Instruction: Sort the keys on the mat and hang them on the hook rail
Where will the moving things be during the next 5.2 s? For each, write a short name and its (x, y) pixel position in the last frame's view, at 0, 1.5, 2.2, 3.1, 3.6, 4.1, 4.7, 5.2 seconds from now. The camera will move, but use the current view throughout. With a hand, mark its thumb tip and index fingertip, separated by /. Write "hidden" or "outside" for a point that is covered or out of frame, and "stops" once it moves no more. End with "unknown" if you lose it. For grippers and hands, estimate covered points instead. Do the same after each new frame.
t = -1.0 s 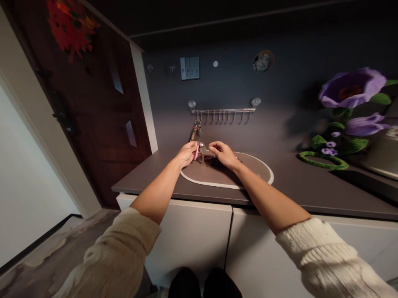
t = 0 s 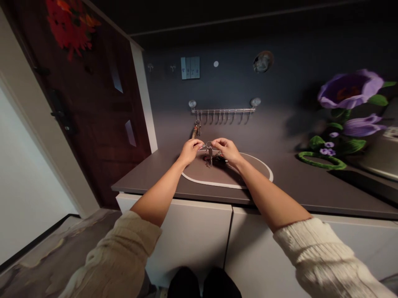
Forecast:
keys with pink loop strap: (208, 152) (207, 151) (203, 129) (196, 127) (196, 129) (199, 131) stops
left hand: (202, 144)/(204, 146) (207, 144)/(208, 145) (191, 138)/(193, 142) (191, 140)/(192, 144) (191, 141)/(193, 145) (193, 143)/(194, 146) (203, 151)/(206, 150) (204, 157)/(208, 156)
right hand: (212, 142)/(212, 144) (210, 142)/(211, 144) (210, 119)/(212, 122) (206, 117)/(204, 120) (206, 120)/(205, 124) unknown

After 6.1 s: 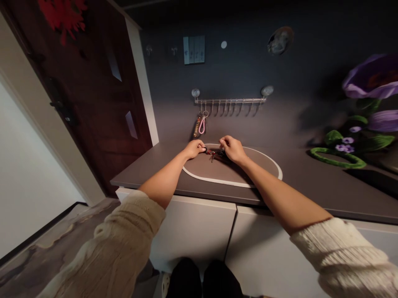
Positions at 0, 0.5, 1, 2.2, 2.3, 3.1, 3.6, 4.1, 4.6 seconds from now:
small black-headed key: (206, 149) (208, 141) (212, 145) (218, 124) (218, 122) (211, 113) (212, 116) stops
left hand: (205, 149)/(205, 149) (207, 140)/(207, 138) (212, 142)/(212, 140) (205, 139)/(206, 144) stops
right hand: (221, 140)/(219, 143) (220, 141)/(218, 143) (215, 142)/(215, 144) (222, 121)/(221, 123) (221, 119)/(220, 121) (217, 108)/(215, 111) (218, 112)/(216, 115) (217, 112)/(216, 115) (223, 112)/(221, 116)

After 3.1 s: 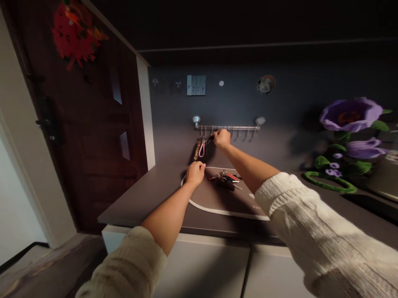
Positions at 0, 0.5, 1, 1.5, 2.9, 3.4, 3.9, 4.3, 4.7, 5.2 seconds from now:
silver keys on a ring: hidden hidden hidden hidden hidden (240, 176) (234, 172) (233, 173) stops
left hand: (204, 164)/(205, 169) (204, 164)/(205, 169) (205, 164)/(205, 168) (206, 163)/(207, 167) (222, 171)/(222, 172) (223, 171)/(224, 173) (232, 177)/(228, 173) (227, 173)/(227, 173) (222, 167)/(224, 170) (222, 165)/(225, 169)
right hand: (215, 133)/(213, 136) (215, 136)/(214, 139) (215, 137)/(214, 139) (221, 137)/(219, 140) (242, 180)/(240, 180) (241, 175)/(240, 176) (235, 170)/(233, 171) stops

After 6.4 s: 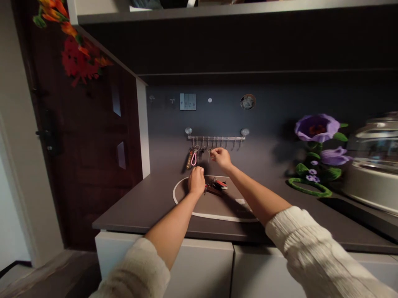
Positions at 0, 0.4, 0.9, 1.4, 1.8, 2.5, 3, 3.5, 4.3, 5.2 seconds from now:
round black-headed key: hidden hidden hidden hidden hidden (227, 182) (228, 182) (227, 179) (227, 175) (213, 152)
left hand: (201, 169)/(204, 172) (201, 170)/(204, 173) (201, 170)/(204, 173) (204, 171)/(206, 174) (206, 174)/(207, 175) (206, 176)/(208, 178) (206, 176)/(208, 178) (206, 175)/(207, 178) (202, 173)/(204, 175) (200, 173)/(202, 176)
right hand: (212, 152)/(211, 153) (210, 145)/(209, 146) (210, 147)/(207, 147) (215, 153)/(213, 155) (224, 174)/(223, 174) (225, 183)/(224, 184) (224, 180)/(226, 181) (224, 176)/(226, 176) (226, 170)/(226, 171) (215, 148)/(215, 145)

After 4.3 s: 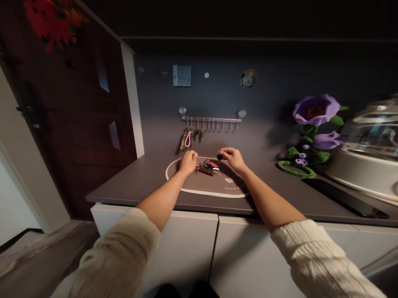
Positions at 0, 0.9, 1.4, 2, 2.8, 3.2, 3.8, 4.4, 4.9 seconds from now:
round black-headed key: (220, 156) (208, 133) (209, 130) (209, 132) stops
bunch of silver keys: hidden hidden hidden hidden hidden hidden (199, 164) (197, 160) (202, 155)
left hand: (196, 154)/(197, 156) (194, 154)/(196, 157) (194, 154)/(196, 157) (193, 155)/(196, 157) (193, 155)/(195, 158) (196, 158)/(198, 159) (196, 165)/(198, 166) (193, 157)/(195, 158) (197, 154)/(199, 155)
right hand: (220, 152)/(219, 153) (211, 129)/(211, 127) (213, 125)/(213, 124) (213, 128)/(213, 127) (214, 132)/(213, 131) (215, 142)/(216, 141) (214, 156)/(214, 156) (213, 158)/(211, 158) (208, 159)/(207, 155)

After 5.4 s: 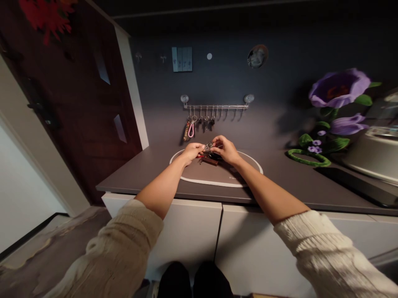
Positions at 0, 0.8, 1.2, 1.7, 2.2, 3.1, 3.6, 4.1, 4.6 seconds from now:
bunch of silver keys: (208, 149) (209, 149) (212, 144) (217, 137) (217, 125) stops
left hand: (205, 146)/(207, 149) (206, 147)/(207, 150) (208, 147)/(208, 147) (207, 148)/(209, 149) (202, 145)/(202, 151) (201, 144)/(202, 150) (199, 144)/(201, 149) (199, 147)/(201, 147) (200, 156)/(202, 156)
right hand: (211, 149)/(212, 142) (212, 143)/(213, 145) (216, 140)/(217, 142) (220, 131)/(220, 133) (222, 117)/(220, 120) stops

